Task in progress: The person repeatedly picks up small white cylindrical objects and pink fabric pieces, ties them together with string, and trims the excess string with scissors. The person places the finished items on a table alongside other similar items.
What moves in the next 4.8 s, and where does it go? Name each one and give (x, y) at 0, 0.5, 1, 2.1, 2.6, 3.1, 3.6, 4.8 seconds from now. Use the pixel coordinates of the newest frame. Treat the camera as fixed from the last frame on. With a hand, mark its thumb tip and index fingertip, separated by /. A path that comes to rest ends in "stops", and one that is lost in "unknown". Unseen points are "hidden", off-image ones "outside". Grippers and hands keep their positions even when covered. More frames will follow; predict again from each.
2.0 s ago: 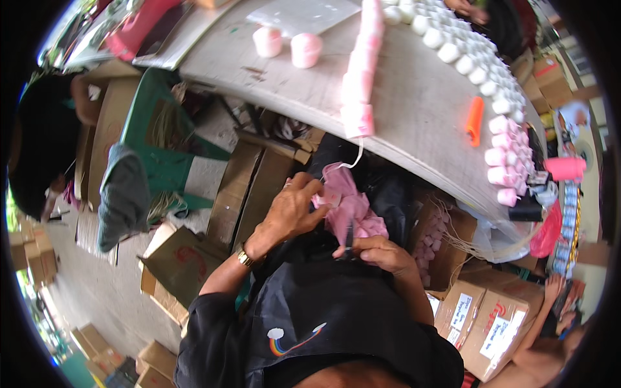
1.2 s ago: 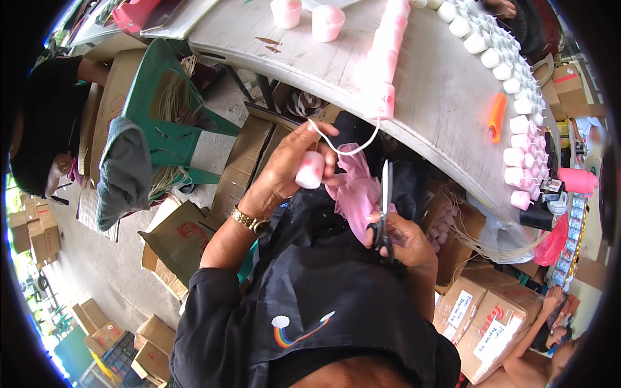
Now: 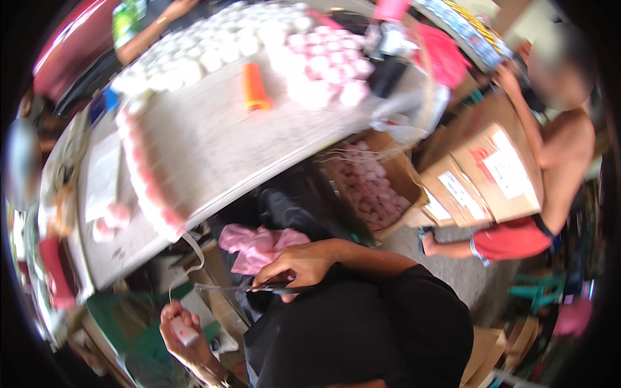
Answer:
black-handled scissors: (254, 288) (264, 271) (267, 266) (218, 129) (207, 126) stops
small pink candle: (183, 331) (180, 320) (183, 313) (203, 289) (213, 270) (318, 101) (261, 112) (261, 112)
left hand: (159, 317)/(168, 305) (168, 291)/(187, 245) (177, 289)/(204, 236) (186, 275)/(194, 230) (208, 269)/(185, 227) (224, 259)/(222, 243) (244, 267)/(232, 250) (224, 242)/(220, 230)
right hand: (285, 302)/(259, 289) (298, 291)/(262, 267) (302, 285)/(268, 268) (234, 150)/(231, 128) (229, 279)/(205, 252) (322, 111)/(327, 92) (244, 250)/(229, 245) (217, 222)/(216, 216)

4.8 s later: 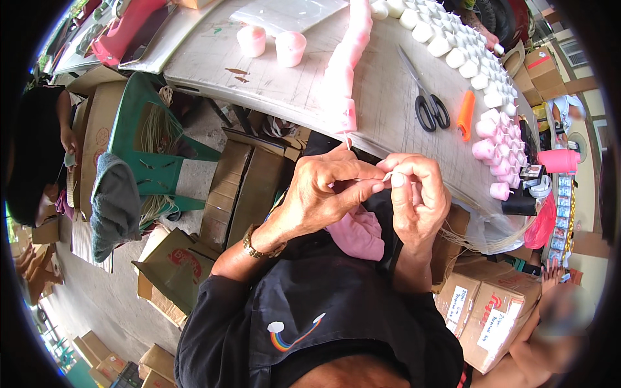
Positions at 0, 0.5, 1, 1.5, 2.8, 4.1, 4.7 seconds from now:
small pink candle: (340, 115) (340, 115) (340, 115) (340, 115) (340, 115) (324, 121) (298, 209)
left hand: (375, 188)/(379, 175) (368, 171)/(365, 169) (356, 166)/(366, 158) (355, 160)/(356, 159) (355, 173)/(355, 168) (344, 212)/(349, 207) (320, 179)/(321, 188)
right hand: (394, 172)/(397, 167) (378, 169)/(383, 164) (380, 158)/(378, 151) (373, 160)/(375, 152) (371, 173)/(381, 156) (325, 133)/(344, 103) (348, 186)/(350, 169)

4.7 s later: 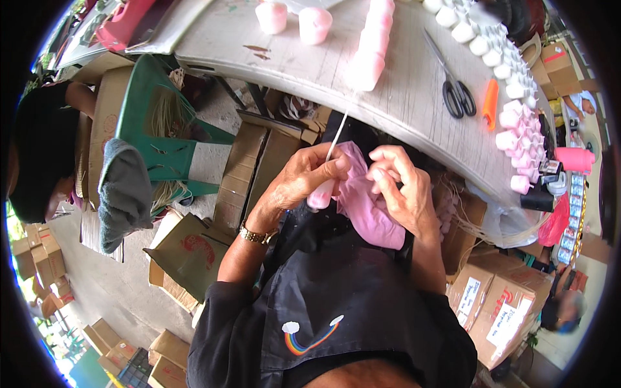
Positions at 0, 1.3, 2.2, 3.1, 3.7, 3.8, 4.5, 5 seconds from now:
black-handled scissors: (451, 81) (451, 81) (451, 81) (451, 81) (451, 81) (451, 81) (450, 80) (479, 131)
pink cloth: (367, 202) (383, 181) (391, 129) (407, 143) (410, 147) (404, 149) (364, 211) (364, 211)
string of pink candles: (375, 39) (366, 30) (371, 29) (366, 36) (365, 39) (369, 38) (384, 49) (381, 49)
small pink candle: (321, 194) (282, 203) (278, 142) (304, 152) (300, 143) (302, 137) (339, 168) (384, 175)
left hand: (344, 163)/(344, 172) (311, 182)/(312, 201) (337, 145)/(298, 100) (357, 162)/(340, 172) (349, 161)/(334, 167) (350, 150)/(335, 161) (385, 187)/(365, 165) (401, 194)/(393, 173)
right hand: (374, 171)/(375, 153) (380, 168)/(374, 158) (371, 140)/(367, 123) (376, 147)/(374, 124) (378, 156)/(378, 128) (380, 158)/(380, 130) (461, 109)/(466, 95) (474, 128)/(471, 101)

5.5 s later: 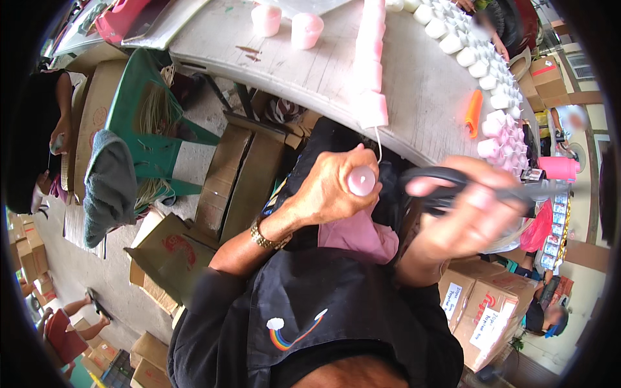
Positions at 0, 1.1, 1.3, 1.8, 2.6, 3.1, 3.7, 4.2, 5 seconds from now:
black-handled scissors: (475, 192) (367, 223) (355, 213) (359, 210) (350, 199) (405, 158) (432, 101) (426, 91) (426, 91)
string of pink candles: (369, 60) (367, 59) (360, 60) (350, 55) (349, 56) (363, 47) (413, 17) (401, 42) (386, 47)
small pink candle: (361, 180) (308, 182) (311, 171) (291, 178) (297, 185) (307, 178) (439, 79) (456, 160) (492, 165)
left hand: (379, 186)/(370, 177) (314, 185)/(312, 172) (314, 175)/(314, 163) (289, 173)/(335, 138) (280, 171)/(353, 144) (296, 172)/(338, 126) (418, 92)/(471, 48) (394, 148)/(429, 115) (369, 188)/(372, 177)
right hand: (467, 181)/(471, 164) (369, 255)/(355, 210) (357, 247)/(345, 216) (367, 262)/(362, 211) (352, 246)/(350, 199) (393, 190)/(405, 156) (426, 119)/(435, 101) (449, 163)/(463, 155) (381, 188)/(385, 171)

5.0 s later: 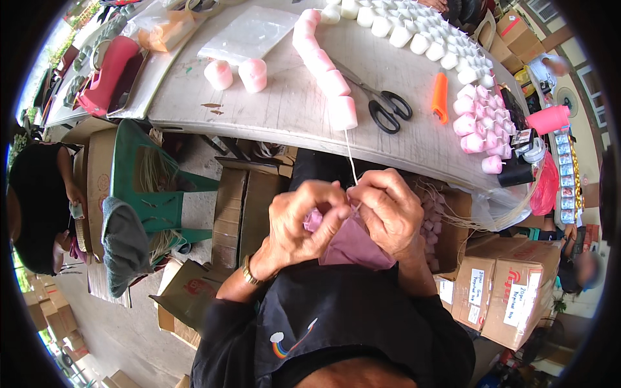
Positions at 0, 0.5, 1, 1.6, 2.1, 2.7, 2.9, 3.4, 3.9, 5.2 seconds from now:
string of pink candles: (323, 68) (320, 69) (320, 71) (319, 71) (320, 71) (320, 72) (319, 72) (316, 60) (315, 56) (319, 46)
small pink candle: (333, 85) (333, 85) (333, 85) (333, 85) (333, 85) (333, 85) (333, 85) (333, 85) (332, 88) (418, 146)
left hand: (342, 202)/(341, 193) (357, 154)/(359, 155) (369, 159)/(366, 149) (356, 141)/(355, 139) (354, 146)/(353, 138) (355, 151)/(353, 145) (362, 177)/(363, 165) (348, 183)/(350, 173) (333, 151)/(331, 133) (313, 97)/(317, 88)
right hand: (358, 199)/(352, 184) (395, 136)/(402, 133) (379, 141)/(382, 138) (369, 145)/(363, 131) (372, 139)/(370, 131) (373, 143)/(374, 129) (363, 135)/(365, 119) (337, 120)/(337, 83) (330, 99)/(348, 80) (417, 158)/(424, 131)

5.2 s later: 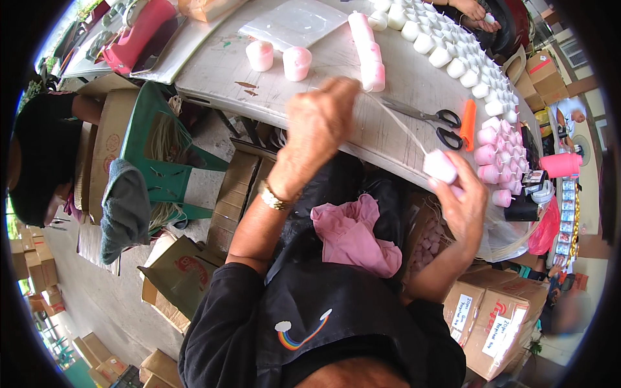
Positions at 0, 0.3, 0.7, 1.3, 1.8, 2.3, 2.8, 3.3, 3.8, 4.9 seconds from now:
string of pink candles: (368, 50) (364, 51) (358, 26) (361, 35) (366, 43) (369, 55) (378, 59) (383, 60) (377, 59) (371, 59)
small pink candle: hidden (470, 165) (380, 96) (378, 91) (346, 87) (350, 81) stops
small pink candle: (440, 167) (483, 114) (354, 49) (328, 65) stops
left hand: (351, 98)/(357, 90) (386, 171)/(392, 162) (378, 186)/(392, 175) (363, 196)/(380, 175) (358, 198)/(375, 186) (368, 200)/(382, 174) (379, 215)/(412, 196) (405, 198)/(419, 186) (407, 174)/(412, 172) (396, 162)/(393, 156)
right hand: (436, 178)/(447, 153) (491, 128)/(474, 97) (370, 51)/(350, 46) (373, 52)/(357, 51) (349, 87)/(349, 57) (398, 179)/(392, 167) (392, 207)/(394, 201) (428, 194)/(432, 192) (408, 185)/(410, 183) (410, 158)/(412, 151)

